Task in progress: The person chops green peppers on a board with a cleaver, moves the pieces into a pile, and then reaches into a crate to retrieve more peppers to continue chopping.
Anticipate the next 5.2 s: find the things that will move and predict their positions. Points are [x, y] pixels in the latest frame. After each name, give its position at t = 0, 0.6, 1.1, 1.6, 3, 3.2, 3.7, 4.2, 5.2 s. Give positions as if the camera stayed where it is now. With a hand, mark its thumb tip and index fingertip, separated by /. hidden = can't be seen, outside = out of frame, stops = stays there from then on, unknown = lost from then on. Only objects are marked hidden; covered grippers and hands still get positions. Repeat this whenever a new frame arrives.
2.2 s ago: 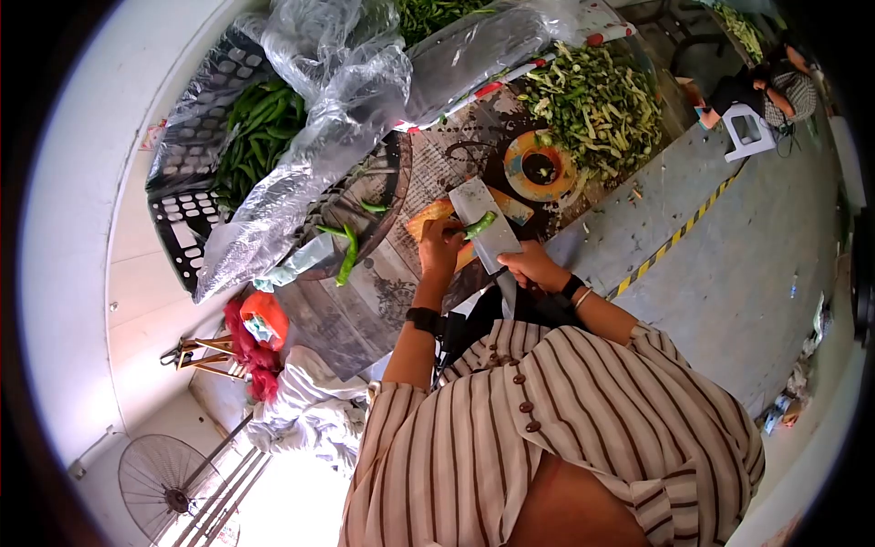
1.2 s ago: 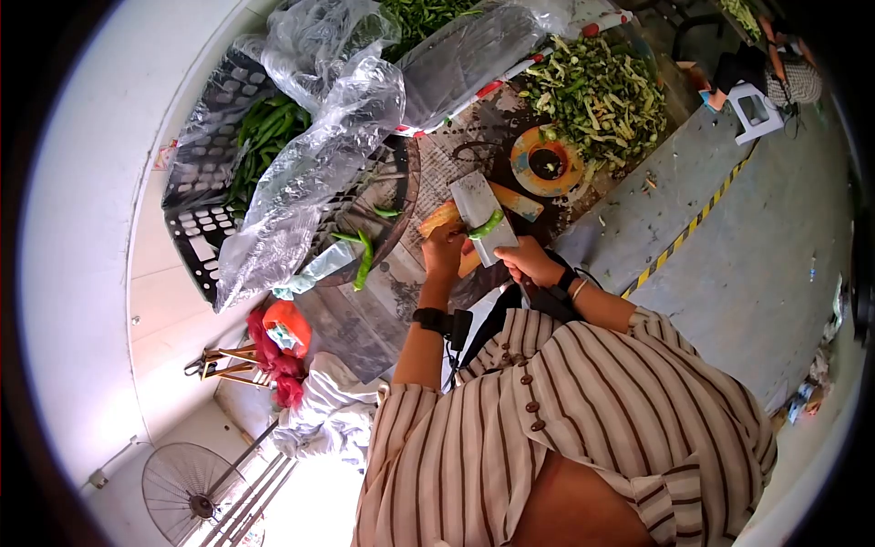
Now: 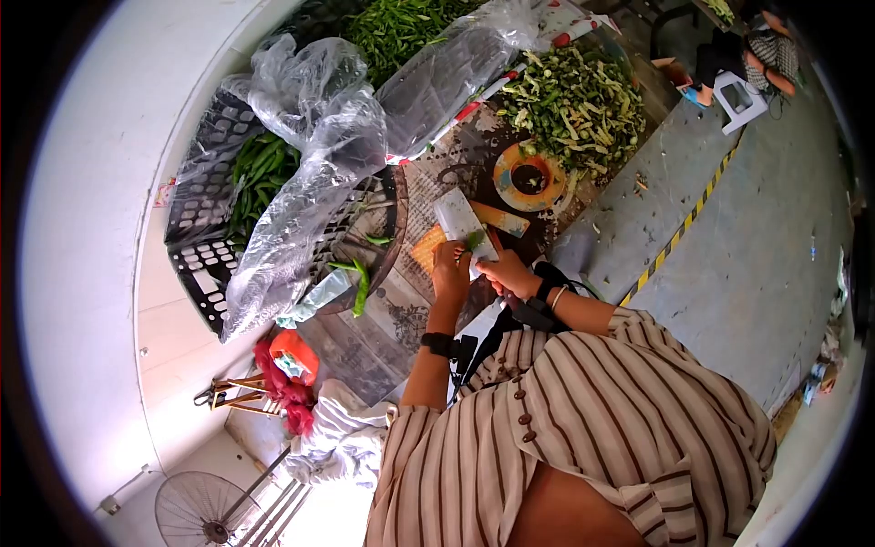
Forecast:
steel cleaver: [465, 231] [523, 187] [519, 195] [500, 200] [476, 206] [459, 214] [456, 214] stops
green pepper: [472, 242] [474, 238] [474, 240] [475, 240] [469, 250] [462, 256] [461, 258] [456, 256] [457, 248]
right hand: [479, 261]/[493, 274] [528, 219]/[531, 226] [526, 225]/[529, 234] [510, 231]/[513, 240] [492, 240]/[500, 252] [480, 248]/[483, 253] [477, 246]/[480, 252] [474, 249]/[485, 265] [480, 243]/[480, 227]

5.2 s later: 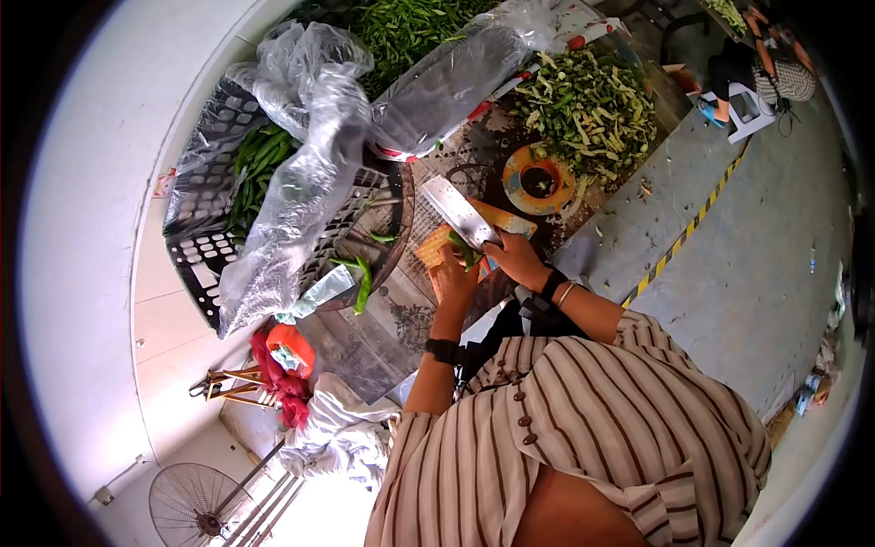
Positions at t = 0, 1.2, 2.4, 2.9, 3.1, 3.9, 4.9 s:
steel cleaver: [459, 213] [466, 197] [453, 218] [455, 206] [456, 201] [469, 191] [515, 191]
green pepper: [463, 249] [471, 249] [469, 256] [470, 248] [469, 245] [471, 243] [464, 227]
left hand: [479, 256]/[458, 246] [475, 261]/[460, 245] [470, 262]/[463, 257] [470, 259]/[464, 261] [474, 261]/[467, 258] [472, 258]/[466, 257] [466, 237]/[454, 219]
right hand: [486, 245]/[487, 228] [493, 224]/[496, 223] [482, 242]/[492, 245] [481, 234]/[491, 235] [480, 230]/[495, 236] [493, 225]/[498, 224] [527, 221]/[529, 226]

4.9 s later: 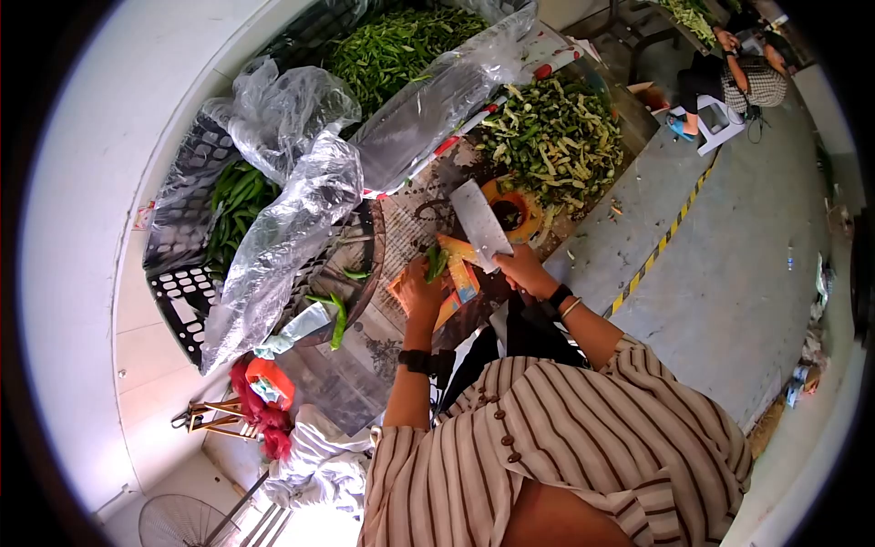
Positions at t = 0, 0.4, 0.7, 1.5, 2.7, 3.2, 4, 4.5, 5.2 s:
steel cleaver: [483, 226] [510, 210] [497, 225] [490, 235] [487, 236] [484, 236] [466, 251] stops
green pepper: [435, 261] [436, 265] [436, 265] [436, 265] [437, 259] [439, 257] [451, 262] [461, 264] [461, 264]
left hand: [437, 272]/[425, 254] [430, 274]/[427, 259] [432, 273]/[427, 256] [388, 321]/[370, 307] [433, 280]/[431, 268] [431, 273]/[430, 264] [444, 274]/[444, 265] [454, 274]/[455, 267] [452, 275]/[455, 269]
right hand: [496, 254]/[498, 259] [519, 241]/[521, 250] [509, 253]/[512, 264] [501, 259]/[509, 268] [504, 265]/[513, 272] [502, 261]/[513, 267] [492, 283]/[499, 275] [497, 271]/[497, 265] [495, 270]/[497, 265]

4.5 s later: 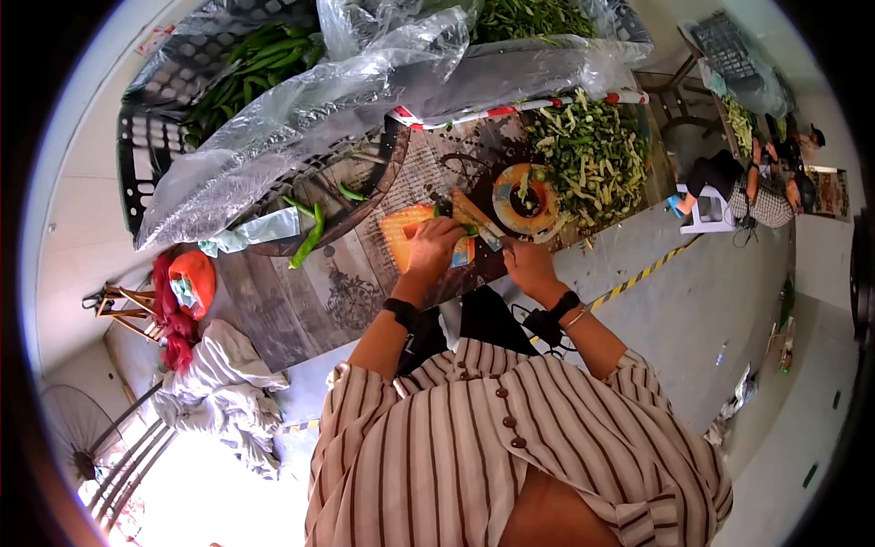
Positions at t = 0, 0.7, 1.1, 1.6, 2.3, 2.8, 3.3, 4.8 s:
steel cleaver: [480, 220] [476, 213] [484, 217] [490, 216] [476, 224] [458, 226] [457, 228] [508, 205]
left hand: [458, 234]/[463, 228] [457, 235]/[463, 230] [458, 236]/[463, 231] [455, 238]/[460, 228] [465, 238]/[474, 230] [461, 238]/[468, 234] [460, 237]/[467, 233] [445, 231]/[452, 213]
right hand: [505, 249]/[505, 243] [501, 247]/[502, 244] [505, 251]/[508, 251] [509, 252]/[511, 251] [505, 252]/[501, 243] [500, 251]/[496, 244] [503, 249]/[501, 243] [522, 242]/[525, 248]

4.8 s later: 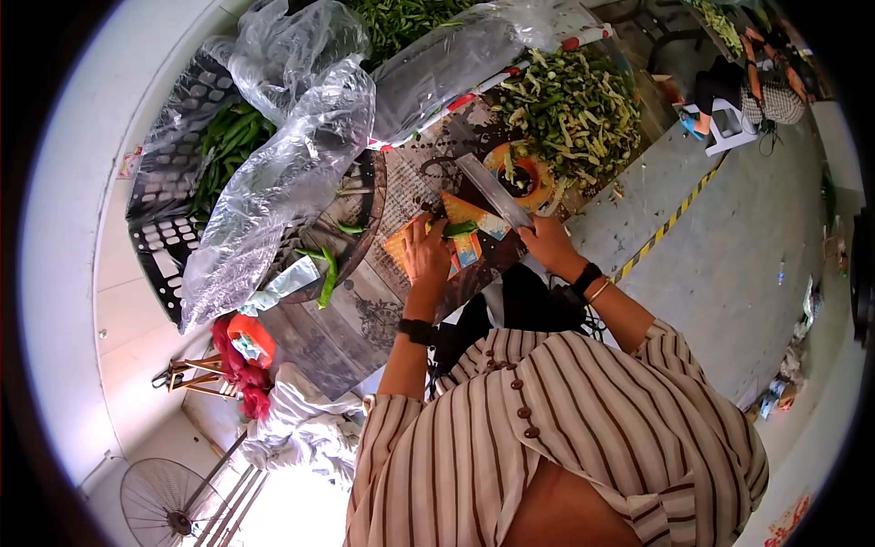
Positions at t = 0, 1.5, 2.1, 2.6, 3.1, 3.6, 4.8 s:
steel cleaver: [495, 193] [458, 222] [453, 218] [446, 214] [451, 217] [440, 212] [433, 220]
left hand: [443, 237]/[443, 218] [459, 231]/[460, 223] [459, 228]/[460, 224] [458, 228]/[458, 225] [458, 229]/[456, 225] [456, 227]/[456, 223] [452, 239]/[449, 235]
right hand: [519, 226]/[526, 230] [495, 240]/[495, 238] [494, 239]/[495, 237] [472, 231]/[479, 230] [487, 240]/[493, 241] [467, 231]/[476, 232] [475, 235]/[482, 234]

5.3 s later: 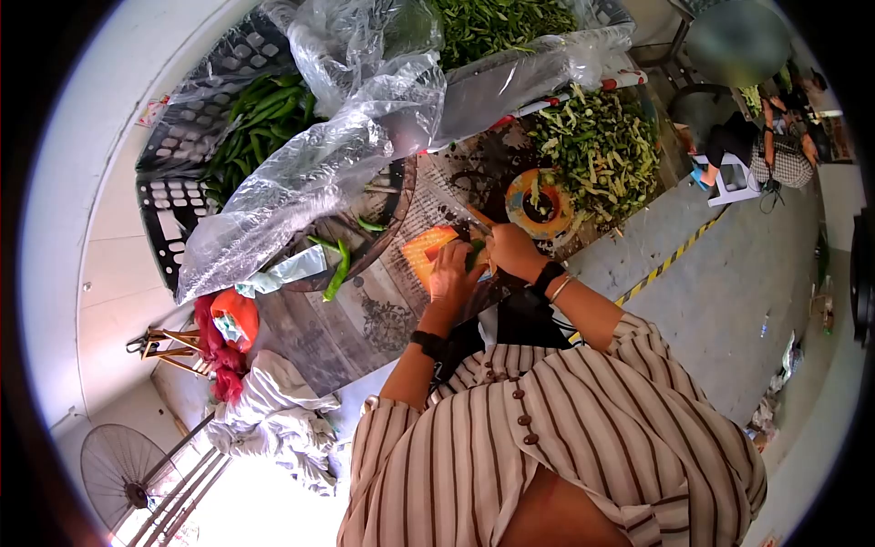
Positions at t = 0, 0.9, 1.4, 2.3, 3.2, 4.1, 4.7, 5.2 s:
steel cleaver: [458, 212] [471, 237] [469, 231] [453, 235] [466, 237] [466, 239] [461, 233] [466, 246]
right hand: [488, 241]/[494, 240] [505, 260]/[503, 253] [502, 253]/[503, 249] [499, 258]/[502, 255] [500, 258]/[504, 255] [499, 260]/[503, 257] [492, 252]/[496, 251] [504, 260]/[501, 256]

